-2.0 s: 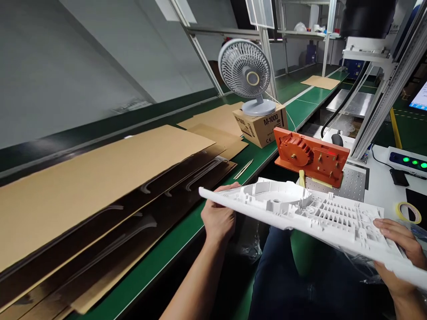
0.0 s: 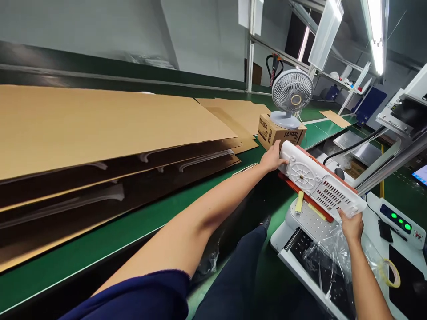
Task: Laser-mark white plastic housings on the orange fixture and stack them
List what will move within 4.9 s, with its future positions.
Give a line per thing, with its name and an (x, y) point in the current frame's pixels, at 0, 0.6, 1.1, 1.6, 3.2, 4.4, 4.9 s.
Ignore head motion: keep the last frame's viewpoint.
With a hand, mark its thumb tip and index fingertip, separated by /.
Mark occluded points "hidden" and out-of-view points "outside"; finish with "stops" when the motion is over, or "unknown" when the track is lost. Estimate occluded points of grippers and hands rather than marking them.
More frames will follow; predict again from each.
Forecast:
clear plastic bag: (340, 260) (347, 260) (353, 280) outside outside hidden hidden
left hand: (287, 163)/(281, 142) (305, 169)/(305, 152) (303, 177)/(302, 155) (260, 255)/(260, 248) (254, 269)/(258, 264) unknown
right hand: (339, 210)/(351, 209) (348, 213)/(354, 214) (354, 225)/(361, 222) outside (353, 303)/(352, 302) unknown

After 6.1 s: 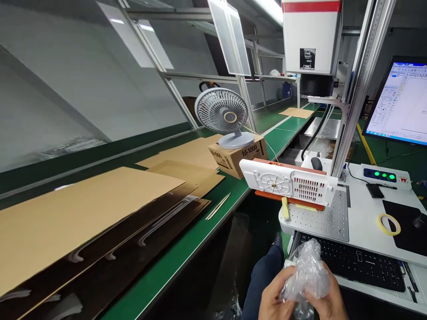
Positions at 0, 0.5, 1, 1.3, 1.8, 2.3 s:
clear plastic bag: (306, 274) (308, 272) (327, 276) (334, 270) (327, 218) hidden
left hand: (301, 289)/(299, 270) (301, 290)/(308, 278) (313, 295)/(309, 262) (308, 289)/(308, 261) (252, 184)/(239, 180) (254, 171)/(247, 169)
right hand: (307, 288)/(312, 265) (309, 291)/(310, 256) (333, 268)/(338, 263) (342, 254)/(351, 249) (325, 204)/(337, 191) unknown

